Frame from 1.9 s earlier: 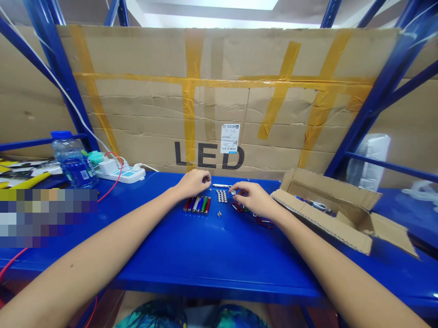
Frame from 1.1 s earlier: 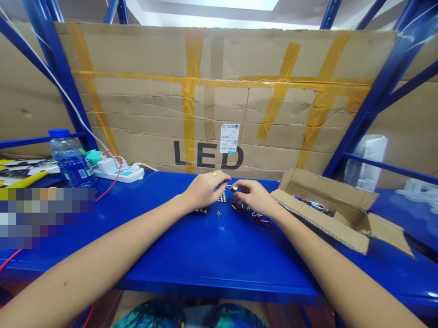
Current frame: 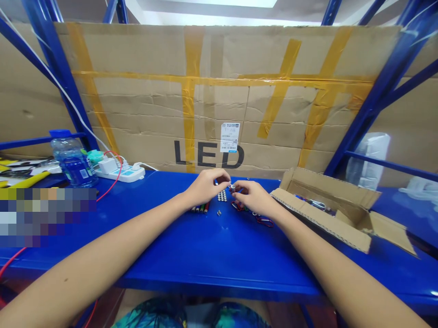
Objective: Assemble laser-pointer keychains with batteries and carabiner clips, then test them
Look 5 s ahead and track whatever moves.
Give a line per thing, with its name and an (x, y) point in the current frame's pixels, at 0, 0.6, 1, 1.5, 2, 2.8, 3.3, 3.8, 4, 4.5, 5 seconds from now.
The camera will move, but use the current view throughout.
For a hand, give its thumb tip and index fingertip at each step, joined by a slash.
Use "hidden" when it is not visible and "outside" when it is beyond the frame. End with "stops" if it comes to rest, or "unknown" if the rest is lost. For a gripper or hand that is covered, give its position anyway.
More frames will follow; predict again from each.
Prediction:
red laser pointer: (233, 189) (233, 189) (228, 181) (213, 168) (225, 186) (229, 188) (233, 187) stops
small metal end cap: (219, 212) (219, 212) (219, 212) (221, 213) (239, 180) (235, 189) stops
left hand: (227, 183)/(229, 184) (229, 188)/(235, 185) (230, 176)/(230, 175) (216, 164)/(216, 163) (232, 188)/(232, 187) (231, 187)/(232, 189) (233, 186)/(233, 192) (233, 194)/(234, 195) (233, 188)/(233, 193) (233, 192)/(233, 193) (234, 192)/(232, 194)
right hand: (234, 195)/(231, 195) (230, 194)/(229, 193) (228, 187)/(227, 186) (224, 211)/(222, 215) (240, 180)/(241, 182) (233, 188)/(239, 194) (236, 186)/(239, 190) (234, 191)/(241, 194) (237, 188)/(240, 192) (235, 191)/(240, 195) (236, 192)/(244, 195)

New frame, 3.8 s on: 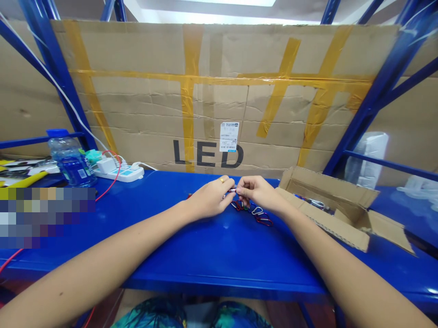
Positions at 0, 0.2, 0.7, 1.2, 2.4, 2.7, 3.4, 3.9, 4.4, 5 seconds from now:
red laser pointer: (231, 190) (231, 187) (230, 190) (233, 189) (221, 178) (223, 186) (223, 186) (222, 187) (216, 177) (229, 183)
red carabiner clip: hidden hidden hidden hidden (233, 191) (233, 187) (234, 186) (236, 183) (233, 179) (235, 192)
left hand: (233, 193)/(233, 194) (232, 187)/(233, 192) (232, 192)/(232, 192) (233, 192)/(231, 193) (221, 183)/(221, 182) (226, 189)/(230, 183) (227, 189)/(228, 188) (231, 185)/(229, 187) (225, 177)/(221, 179) (228, 180)/(228, 177)
right hand: (233, 191)/(240, 194) (236, 188)/(239, 192) (234, 191)/(239, 194) (235, 191)/(243, 194) (233, 192)/(233, 195) (233, 185)/(235, 188) (234, 185)/(236, 189) (237, 183)/(237, 188) (239, 180)/(238, 185) (230, 189)/(229, 195)

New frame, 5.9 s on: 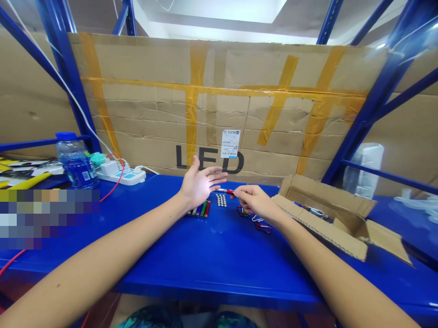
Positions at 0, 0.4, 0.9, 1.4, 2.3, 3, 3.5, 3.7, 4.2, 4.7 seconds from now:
left hand: (199, 155)/(223, 169) (198, 155)/(226, 166) (203, 156)/(227, 165) (204, 158)/(227, 167) (200, 159)/(221, 170) (201, 159)/(222, 171) (202, 160)/(221, 172) (202, 160)/(222, 173) (231, 192)/(231, 190) (226, 185)/(226, 190)

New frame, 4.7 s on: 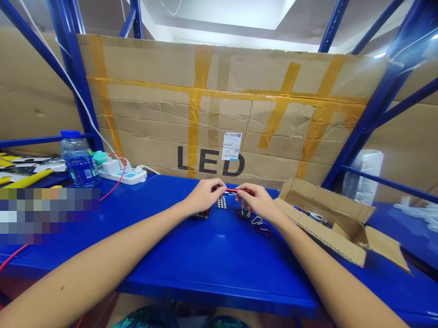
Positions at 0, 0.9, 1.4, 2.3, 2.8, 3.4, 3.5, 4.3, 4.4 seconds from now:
red laser pointer: (231, 190) (223, 179) (221, 187) (222, 191) stops
red carabiner clip: (241, 192) (232, 180) (230, 190) hidden hidden hidden hidden (232, 195) (232, 195)
left hand: (226, 187)/(227, 192) (217, 180)/(221, 180) (215, 187)/(219, 187) (217, 193)/(220, 191) (216, 195)/(221, 193) (219, 193)/(222, 192) (218, 191)/(220, 190) (208, 200)/(209, 204) (209, 202)/(210, 205)
right hand: (237, 192)/(235, 195) (233, 180)/(227, 181) (231, 188)/(224, 188) (229, 194)/(222, 191) (229, 195)/(223, 194) (229, 195)/(224, 192) (229, 192)/(224, 189) (213, 217)/(214, 222) (217, 223)/(218, 224)

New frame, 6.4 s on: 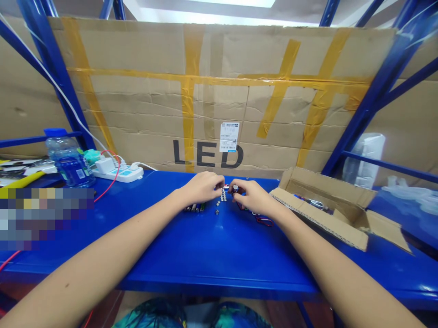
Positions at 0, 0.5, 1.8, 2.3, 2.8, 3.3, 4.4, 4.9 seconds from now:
left hand: (220, 190)/(220, 189) (230, 187)/(233, 188) (217, 200)/(213, 203) (218, 201)/(212, 203) (220, 203)/(215, 203) (221, 193)/(219, 193) (229, 182)/(231, 182) (213, 203)/(212, 208)

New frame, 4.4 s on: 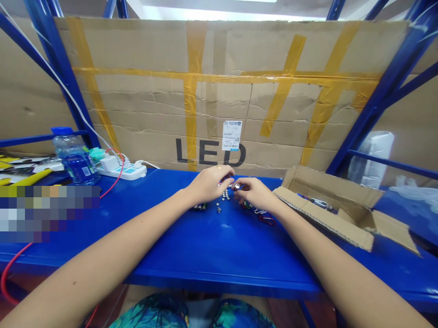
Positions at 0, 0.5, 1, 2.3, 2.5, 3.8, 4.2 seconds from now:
red laser pointer: (237, 188) (237, 188) (236, 190) (227, 182) (225, 172) (230, 186) (229, 183)
small metal end cap: (219, 210) (219, 210) (219, 210) (219, 210) (218, 212) (236, 186) (235, 184)
left hand: (231, 181)/(233, 181) (216, 201)/(215, 206) (219, 199)/(219, 199) (229, 175)/(230, 176) (225, 168)/(230, 167) (232, 188)/(230, 188) (231, 185)/(234, 186)
right hand: (237, 193)/(233, 192) (238, 194)/(232, 192) (237, 195)/(233, 195) (227, 192)/(229, 190) (219, 211)/(221, 210) (233, 184)/(238, 188) (233, 184)/(239, 188)

